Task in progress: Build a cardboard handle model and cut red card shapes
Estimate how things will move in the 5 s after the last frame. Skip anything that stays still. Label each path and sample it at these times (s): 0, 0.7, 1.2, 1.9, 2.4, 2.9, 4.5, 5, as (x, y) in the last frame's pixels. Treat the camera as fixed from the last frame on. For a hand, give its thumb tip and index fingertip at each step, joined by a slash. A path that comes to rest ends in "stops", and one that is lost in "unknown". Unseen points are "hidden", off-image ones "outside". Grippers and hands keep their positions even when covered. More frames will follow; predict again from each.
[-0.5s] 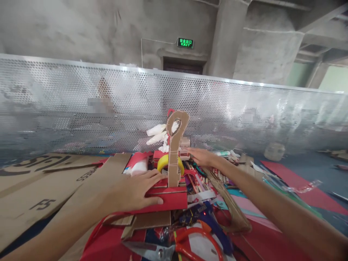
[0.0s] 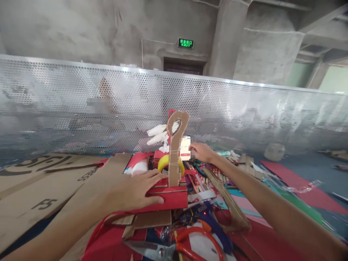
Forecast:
red box model with looped cardboard handle: (172, 181) (173, 182) (172, 179) (172, 178) (172, 178) (172, 178) (172, 171) (169, 171)
blue hot glue gun: (204, 215) (204, 215) (204, 215) (197, 216) (205, 208) (209, 197) (208, 192) (193, 202)
left hand: (164, 199)/(167, 176) (164, 200)/(168, 178) (163, 197)/(168, 176) (163, 196)/(168, 176) (163, 197)/(167, 176) (163, 197)/(168, 176) (164, 170)/(161, 175) (165, 178)/(164, 180)
right hand: (192, 152)/(188, 152) (187, 183)/(182, 186) (190, 188)/(189, 190) (201, 221)/(215, 227) (213, 218)/(226, 226) (219, 212)/(227, 217) (212, 205)/(210, 208) (201, 210)/(208, 220)

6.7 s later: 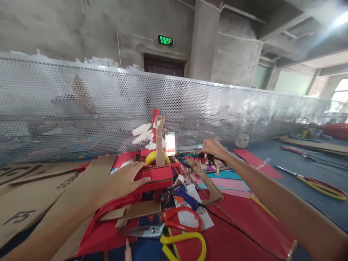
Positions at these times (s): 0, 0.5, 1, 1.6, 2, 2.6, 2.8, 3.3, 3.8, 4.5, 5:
red box model with looped cardboard handle: (159, 162) (160, 165) (159, 165) (160, 169) (161, 171) (162, 174) stops
blue hot glue gun: (179, 193) (179, 193) (183, 191) (199, 153) (192, 161) (190, 164) (190, 164) (192, 161) stops
left hand: (149, 177)/(147, 166) (151, 183)/(148, 168) (150, 181)/(146, 168) (150, 187)/(148, 170) unknown
right hand: (203, 150)/(204, 148) (186, 168)/(192, 170) (184, 201)/(193, 200) (196, 166)/(201, 170) (191, 166)/(198, 170) (187, 170)/(194, 176) (189, 170)/(196, 174) (190, 168)/(198, 173) (190, 166)/(199, 171) (188, 167)/(196, 174) (189, 165)/(196, 173)

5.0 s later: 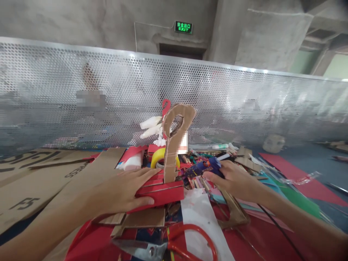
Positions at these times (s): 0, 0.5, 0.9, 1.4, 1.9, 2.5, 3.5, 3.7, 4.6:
red box model with looped cardboard handle: (168, 178) (168, 177) (168, 176) (167, 174) (165, 169) (164, 167) (165, 169) (167, 171) (168, 174)
blue hot glue gun: (208, 167) (208, 166) (214, 160) (204, 195) (201, 219) (204, 222) stops
left hand: (152, 199)/(160, 172) (152, 199)/(160, 171) (153, 198)/(160, 172) (152, 195)/(159, 170) (152, 191)/(156, 167) (153, 190)/(156, 166) (153, 193)/(157, 167) stops
right hand: (204, 172)/(212, 181) (205, 171)/(212, 179) (212, 171)/(218, 176) (220, 216)/(233, 213) (214, 232)/(224, 224) (191, 212)/(190, 219) outside/(162, 260) (186, 183)/(184, 185) (179, 172)/(182, 175)

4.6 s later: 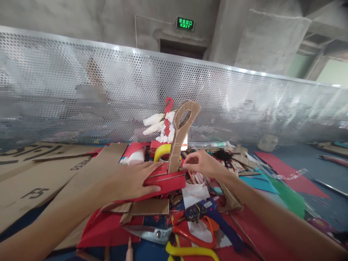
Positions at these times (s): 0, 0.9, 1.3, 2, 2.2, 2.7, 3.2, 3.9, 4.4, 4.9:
long red card strip: (109, 204) (109, 204) (109, 204) (109, 204) (109, 204) (109, 204) (109, 204) (96, 162) (169, 176) (172, 177)
left hand: (159, 186)/(163, 164) (158, 186)/(162, 164) (159, 186)/(163, 164) (159, 187)/(163, 165) (158, 185)/(162, 164) (159, 185)/(162, 163) (140, 171)/(138, 164) (121, 159)/(109, 168) (160, 173)/(161, 176) (161, 178)/(162, 177)
right hand: (182, 166)/(184, 169) (181, 167)/(183, 165) (189, 167)/(179, 168) (191, 173)/(180, 171) (191, 170)/(179, 166) (190, 172)/(179, 167) (183, 177)/(178, 153) (177, 178)/(175, 159) (179, 177)/(179, 166) (177, 178)/(170, 179)

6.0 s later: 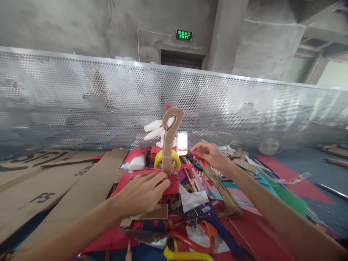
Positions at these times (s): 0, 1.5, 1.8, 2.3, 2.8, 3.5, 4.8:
pink pen: (129, 254) (129, 254) (129, 254) (129, 254) (129, 254) outside (197, 168)
left hand: (161, 190)/(165, 188) (163, 192)/(174, 181) stops
right hand: (193, 152)/(191, 154) (180, 174)/(180, 174) (181, 174)/(180, 174) (181, 173)/(181, 173) (191, 190)/(192, 194) outside (188, 168)/(186, 172)

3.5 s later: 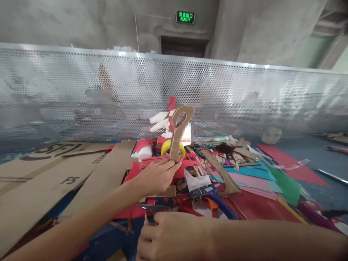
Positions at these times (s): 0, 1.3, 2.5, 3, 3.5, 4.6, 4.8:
pink pen: (146, 223) (200, 154) (199, 156) (199, 158) (200, 155) (196, 153) (194, 154)
right hand: outside (193, 155)/(190, 158) (191, 158)/(189, 161) (190, 160)/(187, 158) (190, 158)/(188, 155) (189, 156)/(187, 157) (188, 156)/(186, 160)

